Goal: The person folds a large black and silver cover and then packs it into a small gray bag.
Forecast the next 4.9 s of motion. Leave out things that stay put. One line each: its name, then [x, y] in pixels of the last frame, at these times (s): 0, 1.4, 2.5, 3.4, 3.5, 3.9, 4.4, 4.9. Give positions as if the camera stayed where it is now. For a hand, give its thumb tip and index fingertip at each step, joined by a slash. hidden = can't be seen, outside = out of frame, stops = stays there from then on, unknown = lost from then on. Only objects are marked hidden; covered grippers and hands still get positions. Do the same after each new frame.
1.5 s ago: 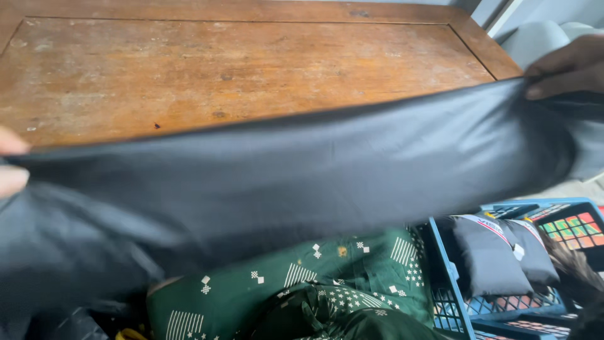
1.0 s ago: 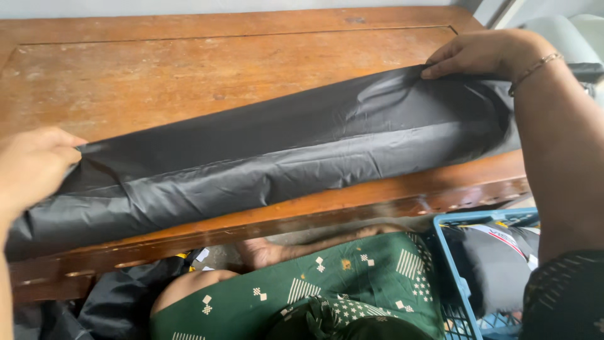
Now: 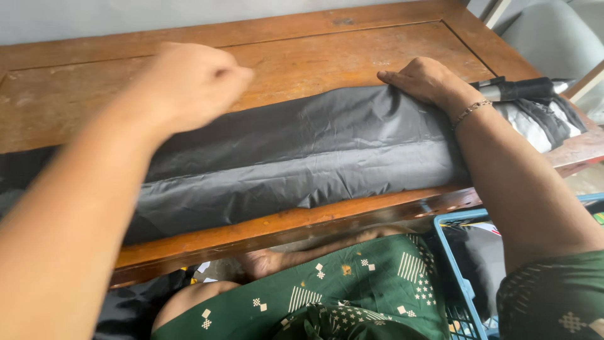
large black and silver cover: [283, 156] [296, 167] [323, 108] [303, 162] [304, 161] [299, 163] [316, 158] [302, 142]
left hand: [240, 81]/[215, 107] [285, 115]/[270, 132] [131, 207]/[114, 168] [96, 276]/[99, 220] [95, 288]/[86, 218] [81, 276]/[66, 221] [187, 194]/[191, 156] [166, 96]/[155, 96]
right hand: [379, 77]/[417, 99] [459, 102]/[489, 78] [517, 46]/[517, 50] [451, 152]/[446, 153] [466, 155]/[452, 151] [500, 164]/[492, 126] [495, 124]/[495, 90] [390, 151]/[392, 117]

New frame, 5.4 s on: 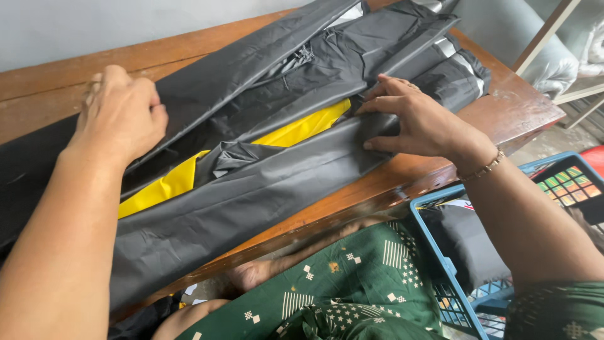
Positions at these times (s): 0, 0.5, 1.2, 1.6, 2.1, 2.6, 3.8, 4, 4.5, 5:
large black and silver cover: [250, 142] [249, 144] [257, 157] [257, 155] [255, 153] [253, 153] [245, 156] [249, 151] [258, 145] [259, 143]
left hand: [161, 113]/[157, 114] [259, 122]/[221, 149] [252, 105]/[269, 142] [244, 156]/[236, 149] [244, 148]/[247, 135] [243, 149]/[248, 136] [105, 218]/[62, 237] [104, 215]/[69, 236] [97, 210]/[56, 233] [260, 155]/[219, 117]
right hand: [369, 154]/[360, 118] [396, 129]/[393, 126] [340, 85]/[356, 83] [334, 100]/[346, 95] [284, 133]/[278, 102] [371, 52]/[386, 19] [250, 135]/[234, 106] [249, 132]/[235, 106] [250, 127]/[241, 104] [248, 128]/[241, 102]

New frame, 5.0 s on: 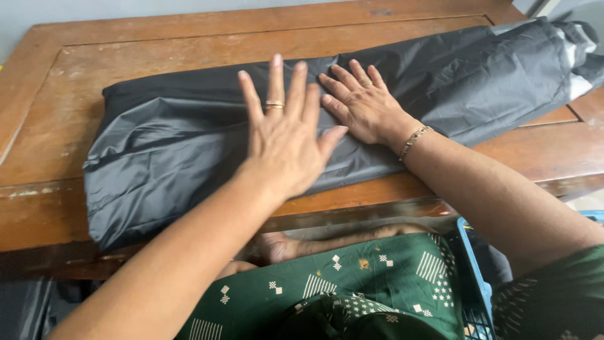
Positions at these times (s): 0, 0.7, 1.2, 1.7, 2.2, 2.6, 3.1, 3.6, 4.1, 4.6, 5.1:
large black and silver cover: [335, 121] [315, 128] [310, 129] [318, 123] [321, 123] [324, 113] [329, 140] [325, 147] stops
left hand: [340, 130]/[308, 87] [284, 124]/[274, 110] [285, 126]/[277, 111] [287, 127]/[276, 108] [274, 123]/[268, 108] [263, 131]/[262, 128] [248, 155]/[247, 152] [139, 179]/[82, 161] [139, 161]/[131, 137] [109, 161]/[109, 141] [235, 10]/[227, 42]
right hand: [326, 105]/[322, 81] [461, 66]/[460, 56] [495, 61]/[492, 54] [342, 47]/[341, 31] [284, 89]/[280, 76] [298, 90]/[300, 59] [322, 147]/[304, 142] [321, 155]/[305, 151] [328, 148]/[309, 153] [326, 153]/[306, 155] [325, 156]/[307, 155]

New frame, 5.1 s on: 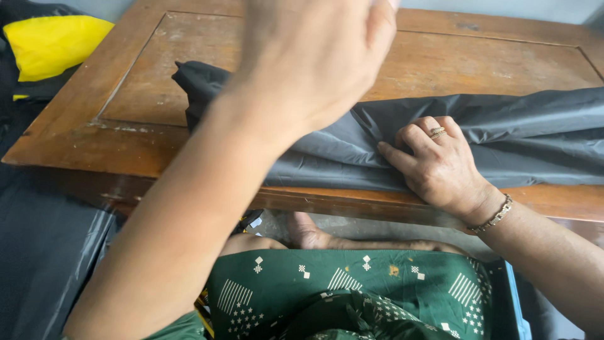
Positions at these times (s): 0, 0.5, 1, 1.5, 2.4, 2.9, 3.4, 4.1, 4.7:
large black and silver cover: [401, 144] [405, 143] [413, 144] [422, 146] [407, 135] [413, 134] [402, 129] [393, 133] [386, 135]
left hand: [389, 1]/[362, 28] [322, 123]/[296, 93] [302, 118]/[282, 91] [277, 126]/[266, 99] [284, 147]/[264, 108] [286, 148]/[260, 110] [290, 152]/[259, 112] [290, 154]/[260, 111] [295, 154]/[257, 105]
right hand: [401, 154]/[381, 150] [406, 148]/[387, 144] [570, 179]/[567, 174] [552, 176]/outside outside/[598, 139] [443, 178]/[465, 198] outside outside [370, 186]/[389, 111]

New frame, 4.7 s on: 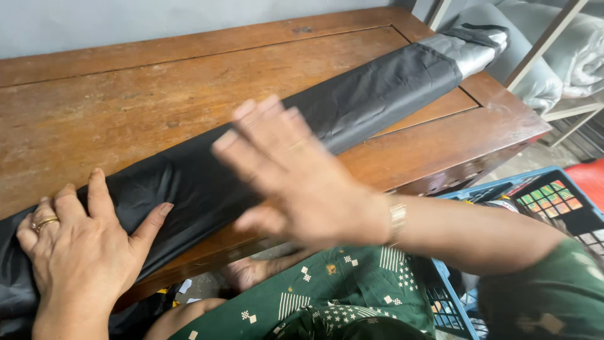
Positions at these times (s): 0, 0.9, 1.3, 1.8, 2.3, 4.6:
large black and silver cover: [260, 156] [249, 147] [249, 149] [261, 144] [251, 143] [217, 142]
left hand: [166, 216]/[94, 179] [180, 219]/[88, 182] [139, 220]/[65, 201] [33, 249]/outside [300, 86]/[243, 60] [52, 284]/[65, 272]
right hand: [242, 230]/[226, 149] [339, 77]/[341, 59] [345, 68]/[349, 55] [348, 67]/[355, 50] [349, 65]/[356, 47] [352, 149]/[337, 66]

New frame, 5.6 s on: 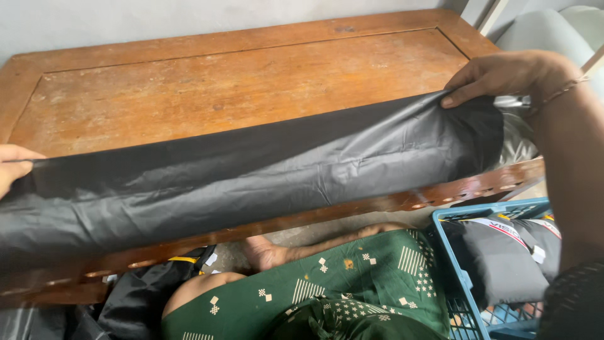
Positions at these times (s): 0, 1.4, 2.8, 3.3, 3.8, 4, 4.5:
large black and silver cover: [274, 168] [265, 170] [264, 175] [269, 172] [267, 176] [265, 175] [247, 176]
left hand: [36, 167]/[56, 164] [261, 156]/[250, 137] [263, 162]/[249, 139] [263, 162]/[250, 138] [266, 162]/[250, 138] [266, 162]/[250, 137] [163, 169]/[154, 145]
right hand: [447, 111]/[441, 125] [400, 49]/[407, 41] [468, 118]/[461, 98] [522, 138]/[513, 145] [531, 97]/[523, 71] [314, 188]/[305, 139] [293, 192]/[289, 147]

